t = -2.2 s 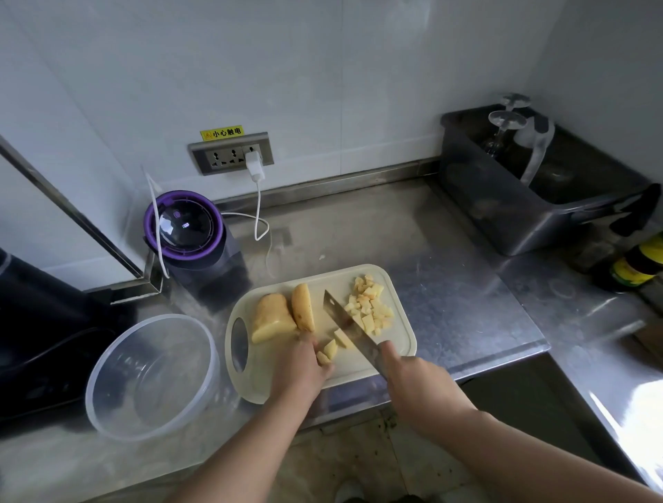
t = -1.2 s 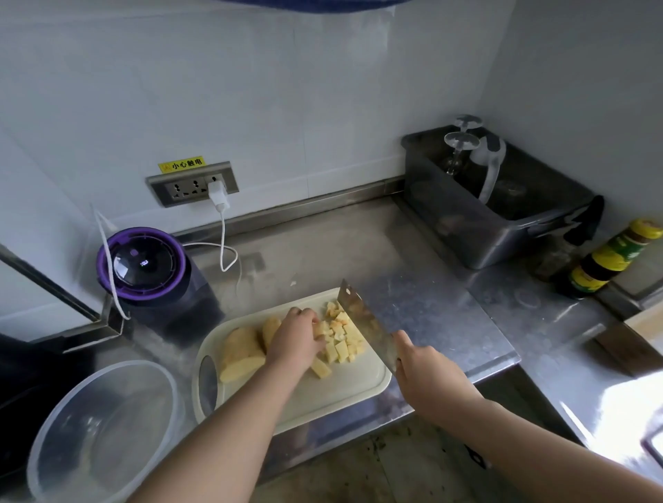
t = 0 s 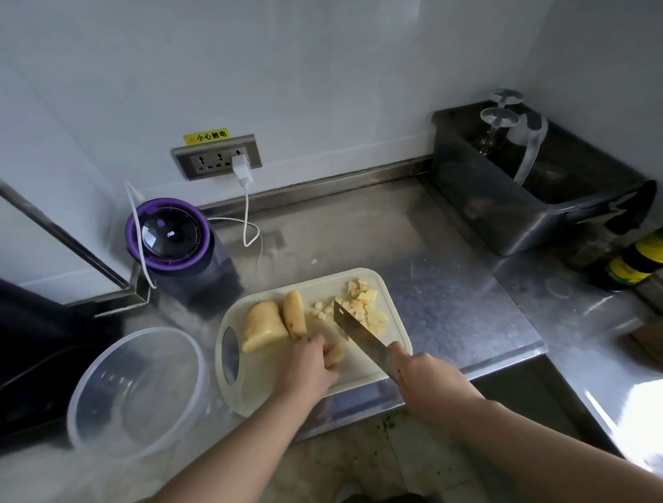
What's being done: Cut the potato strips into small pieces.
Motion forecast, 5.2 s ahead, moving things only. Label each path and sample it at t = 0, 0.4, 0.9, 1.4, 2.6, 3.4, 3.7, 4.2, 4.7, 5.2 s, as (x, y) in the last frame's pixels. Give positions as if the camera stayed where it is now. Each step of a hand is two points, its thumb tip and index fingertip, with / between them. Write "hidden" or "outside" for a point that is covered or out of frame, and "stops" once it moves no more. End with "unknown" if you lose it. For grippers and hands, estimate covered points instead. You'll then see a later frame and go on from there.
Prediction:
steel kitchen knife: (368, 342) (358, 347) (353, 351) (351, 357) (366, 340) (362, 336) (366, 327) (358, 319) (350, 306) (353, 299)
narrow potato wedge: (294, 313) (294, 313) (294, 313) (294, 313) (294, 313) (298, 310) (300, 306) (294, 282) (284, 328) (295, 339)
bunch of potato strips: (334, 355) (336, 350) (335, 355) (334, 355) (341, 339) hidden hidden hidden hidden hidden
pile of diced potato: (359, 306) (359, 306) (359, 306) (359, 306) (359, 306) (350, 309) (347, 304) (345, 297) (341, 287) (342, 298)
left hand: (336, 359)/(327, 345) (338, 353)/(330, 343) (340, 355)/(332, 348) (336, 351)/(331, 343) (336, 340)/(334, 331) (311, 309)/(283, 296) (309, 299)/(289, 298) (289, 272)/(286, 252) (288, 325)/(297, 300) (328, 364)/(335, 339)
right hand: (404, 375)/(388, 348) (386, 387)/(375, 357) (395, 392)/(369, 361) (388, 394)/(369, 363) (406, 376)/(389, 352) (404, 337)/(377, 321) (394, 316)/(382, 310) (378, 298)/(376, 294) (372, 292)/(376, 297) (395, 308)/(376, 299)

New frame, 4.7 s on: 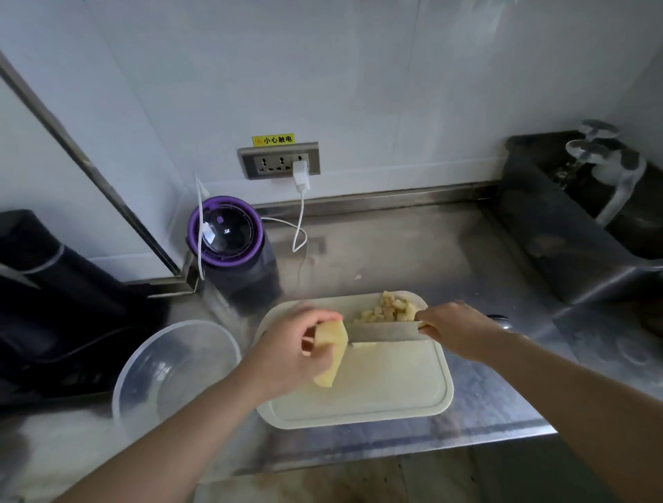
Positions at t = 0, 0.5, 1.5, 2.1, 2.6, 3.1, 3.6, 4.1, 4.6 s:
steel kitchen knife: (394, 332) (400, 326) (386, 373) (395, 342) (385, 366) (377, 366) (380, 369) (375, 373) (374, 368)
narrow potato wedge: (330, 349) (338, 361) (349, 380) (357, 365) (357, 370) (358, 374) (360, 373) (359, 379) (356, 381)
pile of diced potato: (387, 311) (389, 326) stops
left hand: (335, 347)/(347, 322) (365, 390)/(374, 365) (358, 381)/(349, 360) (363, 363)/(351, 346) (360, 364)/(351, 352) (361, 368)/(352, 356) (361, 371)/(354, 358) (359, 377)/(351, 365) (358, 376)/(348, 364)
right hand: (420, 322)/(422, 328) (444, 345)/(425, 331) (421, 394)/(403, 370) (429, 367)/(417, 344) (429, 408)/(405, 367) (429, 423)/(402, 380) (425, 416)/(404, 385) stops

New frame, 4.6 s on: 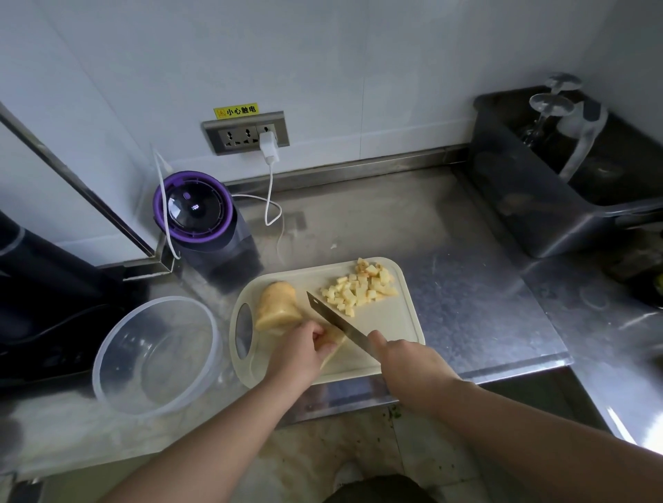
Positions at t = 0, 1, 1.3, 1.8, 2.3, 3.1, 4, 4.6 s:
steel kitchen knife: (347, 328) (340, 331) (339, 330) (346, 326) (340, 330) (338, 324) (330, 329) (336, 328)
right hand: (395, 369)/(372, 341) (390, 373)/(364, 344) (386, 368)/(362, 341) (393, 364)/(369, 332) (388, 372)/(364, 336) (386, 362)/(363, 331) (368, 371)/(350, 341) (381, 373)/(358, 336)

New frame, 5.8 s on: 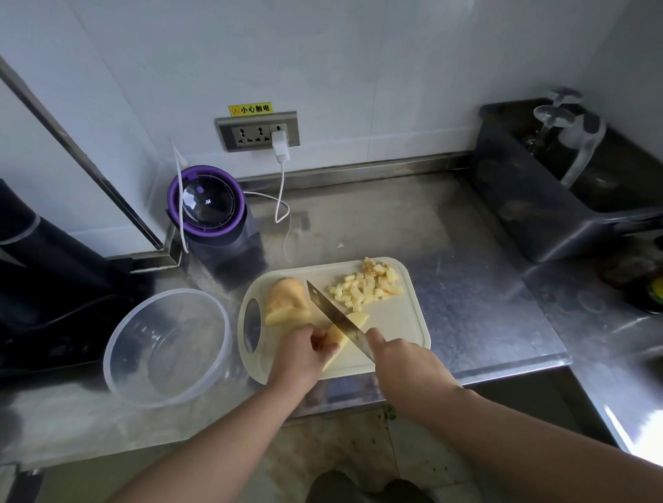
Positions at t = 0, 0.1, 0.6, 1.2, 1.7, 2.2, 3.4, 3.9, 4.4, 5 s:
steel kitchen knife: (344, 324) (345, 326) (334, 327) (340, 325) (336, 329) (344, 307) (338, 311) (329, 324) stops
large potato chunk: (287, 302) (287, 302) (287, 302) (287, 302) (287, 302) (297, 300) (266, 283) stops
left hand: (336, 337)/(325, 330) (337, 338)/(326, 331) (338, 336)/(331, 333) (336, 342)/(326, 333) (337, 343)/(329, 333) (296, 312)/(295, 270) (330, 335)/(314, 321) (332, 345)/(318, 334) stops
right hand: (388, 368)/(365, 331) (387, 371)/(365, 332) (368, 369)/(352, 339) (379, 374)/(359, 332) (365, 374)/(350, 341) (375, 355)/(363, 314) (377, 354)/(359, 317) (366, 372)/(348, 331) (358, 372)/(346, 338) (362, 373)/(349, 332)

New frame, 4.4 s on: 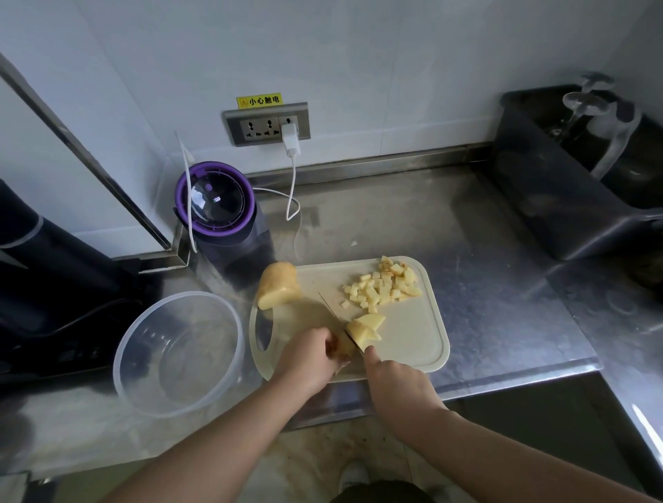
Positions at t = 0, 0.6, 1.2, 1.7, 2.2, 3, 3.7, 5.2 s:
steel kitchen knife: (344, 329) (347, 326) (339, 327) (346, 329) (338, 331) (347, 339) (351, 341) (345, 331)
left hand: (350, 352)/(337, 340) (347, 349)/(332, 338) (345, 350)/(334, 337) (345, 351)/(332, 343) (348, 351)/(335, 344) (345, 328)/(356, 311) (358, 324)/(360, 325) (337, 353)/(328, 349)

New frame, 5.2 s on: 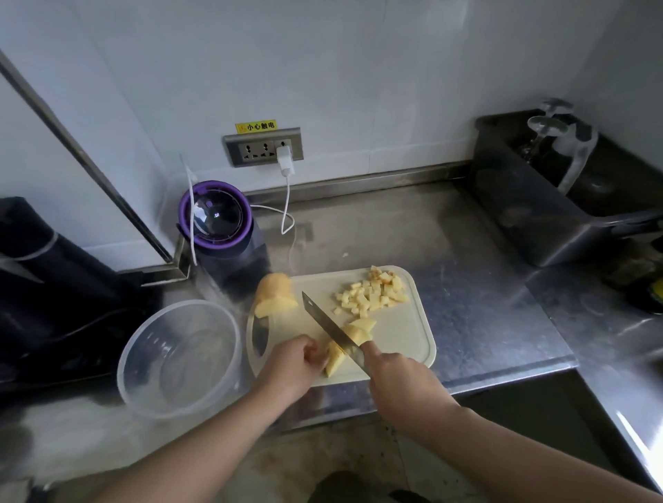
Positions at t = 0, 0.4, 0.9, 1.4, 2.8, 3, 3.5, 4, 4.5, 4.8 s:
steel kitchen knife: (337, 334) (330, 340) (327, 338) (328, 335) (332, 341) (332, 340) (330, 344) (329, 336) (328, 344) (325, 345)
right hand: (373, 375)/(355, 339) (371, 387)/(352, 350) (370, 385)/(352, 353) (367, 383)/(351, 355) (373, 387)/(353, 352) (376, 387)/(356, 355) (369, 390)/(351, 353) (370, 383)/(352, 354) (369, 389)/(351, 354) (359, 391)/(345, 355)

